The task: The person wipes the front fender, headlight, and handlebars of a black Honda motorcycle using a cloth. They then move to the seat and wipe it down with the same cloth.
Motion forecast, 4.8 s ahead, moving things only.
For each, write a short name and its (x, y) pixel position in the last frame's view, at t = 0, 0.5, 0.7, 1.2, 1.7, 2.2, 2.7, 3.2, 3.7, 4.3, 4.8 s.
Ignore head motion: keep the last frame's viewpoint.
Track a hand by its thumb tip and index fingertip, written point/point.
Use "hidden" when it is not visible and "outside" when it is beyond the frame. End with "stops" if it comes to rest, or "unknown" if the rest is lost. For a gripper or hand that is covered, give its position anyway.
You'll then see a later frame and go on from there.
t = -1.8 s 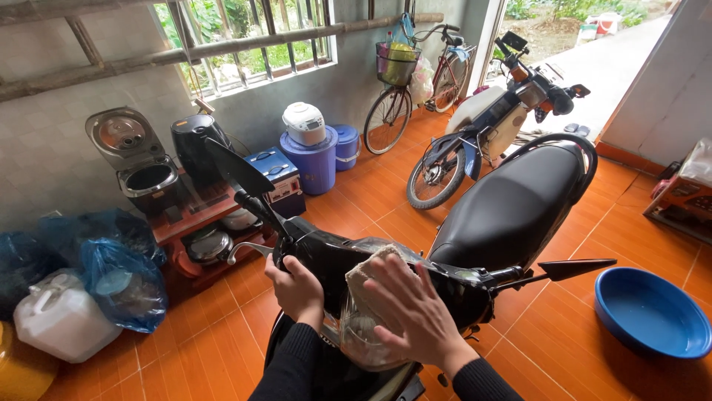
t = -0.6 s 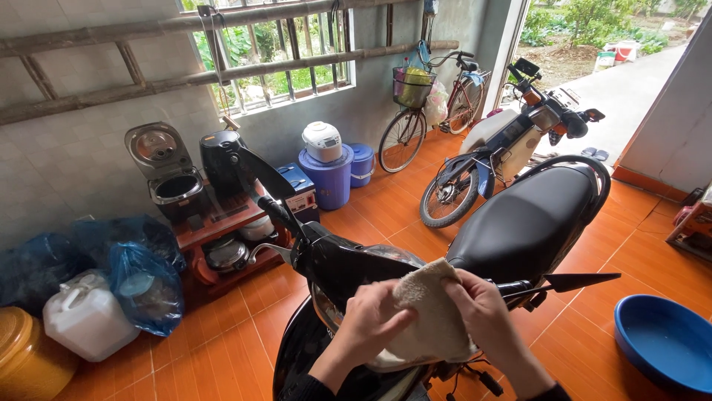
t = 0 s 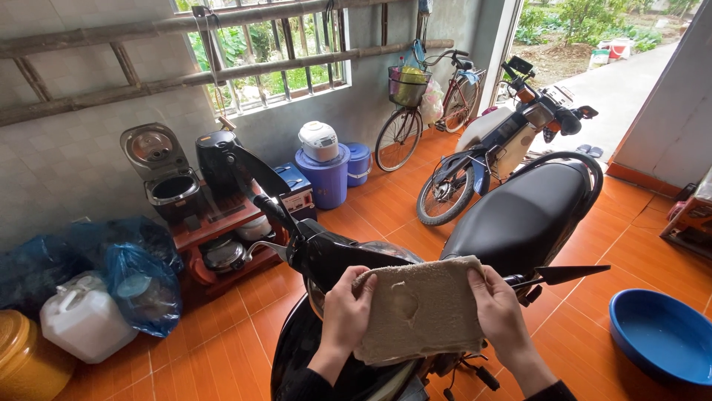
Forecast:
beige cleaning cloth: (423, 310) (423, 289) (397, 302) (382, 291) (403, 280) (408, 283) (403, 286) (333, 295) (332, 288) (334, 259) (325, 250)
left hand: (374, 277)/(372, 277) (437, 299)/(425, 276) (397, 290)/(405, 288) (400, 314)/(409, 279) (420, 319)/(435, 283) (427, 321)/(440, 280) (424, 325)/(432, 286) (353, 313)/(352, 282) (355, 304)/(351, 272) (359, 275)/(351, 245) (346, 269)/(337, 241)
right hand: (470, 269)/(457, 282) (445, 296)/(421, 279) (435, 286)/(410, 278) (409, 341)/(448, 273) (412, 345)/(449, 276) (411, 345)/(451, 276) (413, 347)/(451, 276) (390, 340)/(430, 261) stops

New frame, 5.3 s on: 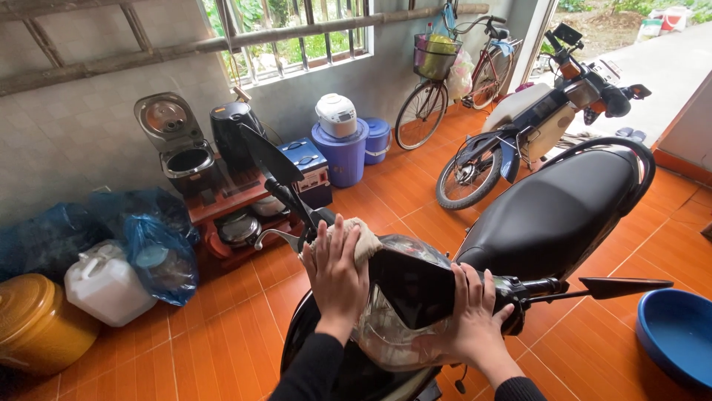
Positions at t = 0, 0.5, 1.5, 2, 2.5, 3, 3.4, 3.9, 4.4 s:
beige cleaning cloth: (345, 245) (332, 267) (348, 250) (359, 231) (411, 257) (409, 259) (417, 264) (402, 251) (415, 260)
left hand: (366, 257)/(359, 231) (346, 281)/(318, 255) (360, 259)/(361, 230) (372, 237)/(364, 248) (410, 268)/(425, 251) (399, 267)/(415, 251) (420, 274)/(433, 252) (392, 260)/(404, 253) (420, 271)/(432, 253)

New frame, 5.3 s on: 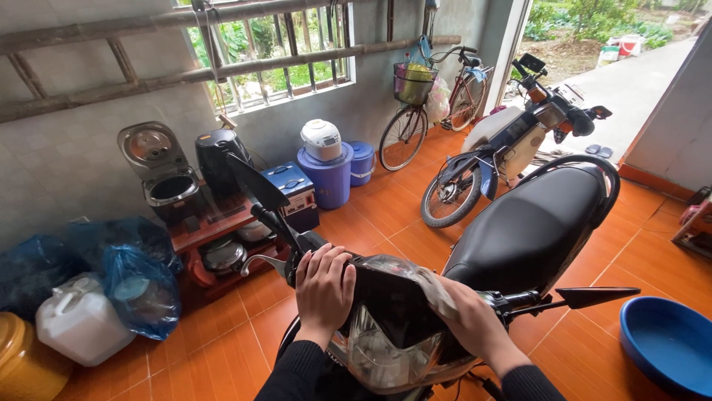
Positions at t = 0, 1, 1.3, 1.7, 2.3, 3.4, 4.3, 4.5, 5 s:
beige cleaning cloth: (438, 295) (494, 309) (495, 310) (488, 304) (488, 304) (466, 347) (472, 293) (473, 301) (465, 298)
right hand: (433, 306)/(428, 272) (521, 286)/(497, 286) (520, 288)/(505, 287) (517, 281)/(502, 274) (475, 310)/(476, 291) (441, 354)/(461, 325) (467, 287)/(453, 279) (459, 297)/(453, 294) (443, 298)/(441, 288)

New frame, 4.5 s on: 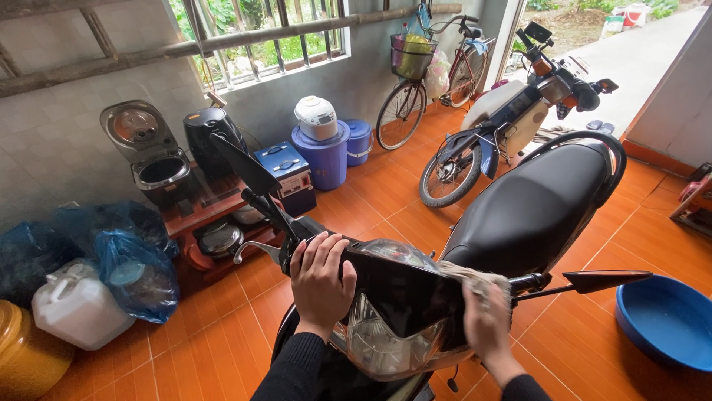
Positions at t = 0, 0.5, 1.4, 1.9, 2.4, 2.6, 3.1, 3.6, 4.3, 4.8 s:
beige cleaning cloth: (476, 286) (468, 284) (489, 292) (490, 287) (415, 294) (445, 310) (456, 283) (464, 280) (407, 265) (492, 299)
right hand: (461, 283)/(455, 280) (445, 284)/(443, 273) (471, 302)/(478, 273) (473, 300)/(484, 270) (393, 330)/(383, 297) (419, 338)/(415, 298) (440, 288)/(432, 265) (449, 283)/(443, 275) (397, 283)/(405, 267) (481, 312)/(477, 282)

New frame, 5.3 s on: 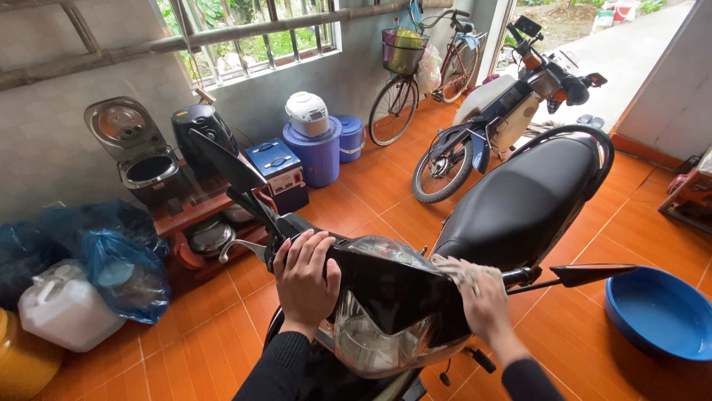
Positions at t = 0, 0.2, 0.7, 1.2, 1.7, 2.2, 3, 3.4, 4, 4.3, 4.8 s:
beige cleaning cloth: (467, 275) (468, 331) (456, 326) (447, 294) (403, 276) (406, 260) (423, 267) (370, 255) (399, 274) (429, 273) (419, 264)
left hand: (332, 262)/(334, 241) (332, 259)/(335, 239) (333, 260)/(334, 240) (331, 260)/(332, 239) (330, 260)/(333, 239) (333, 260)/(334, 239) (332, 262)/(335, 240) (331, 260)/(332, 240) (406, 305)/(399, 247) (427, 281)/(425, 260) (418, 270)/(409, 260)
right hand: (461, 278)/(453, 272) (453, 337)/(465, 303) (442, 338)/(453, 304) (419, 308)/(429, 276) (373, 299)/(368, 260) (389, 267)/(388, 257) (417, 282)/(410, 265) (350, 267)/(348, 243) (406, 333)/(438, 256) stops

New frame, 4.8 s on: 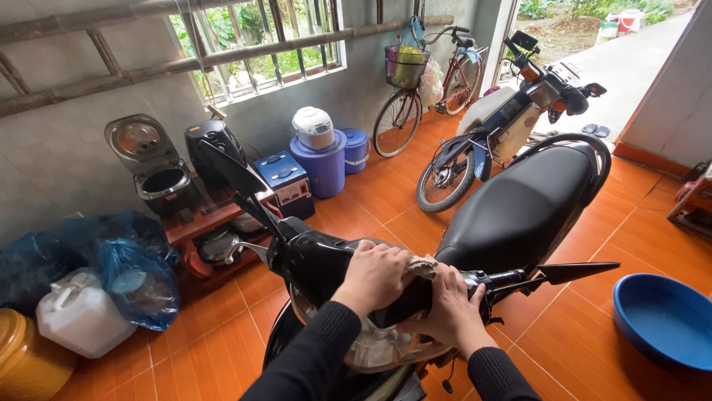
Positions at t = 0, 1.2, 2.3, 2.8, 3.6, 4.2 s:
beige cleaning cloth: (412, 266) (323, 245) (339, 236) (330, 250) (332, 276) (319, 248)
left hand: (410, 271)/(403, 263) (340, 263)/(331, 241) (347, 237)/(338, 241) (340, 263)/(330, 238) (340, 298)/(328, 266) (337, 265)/(325, 239)

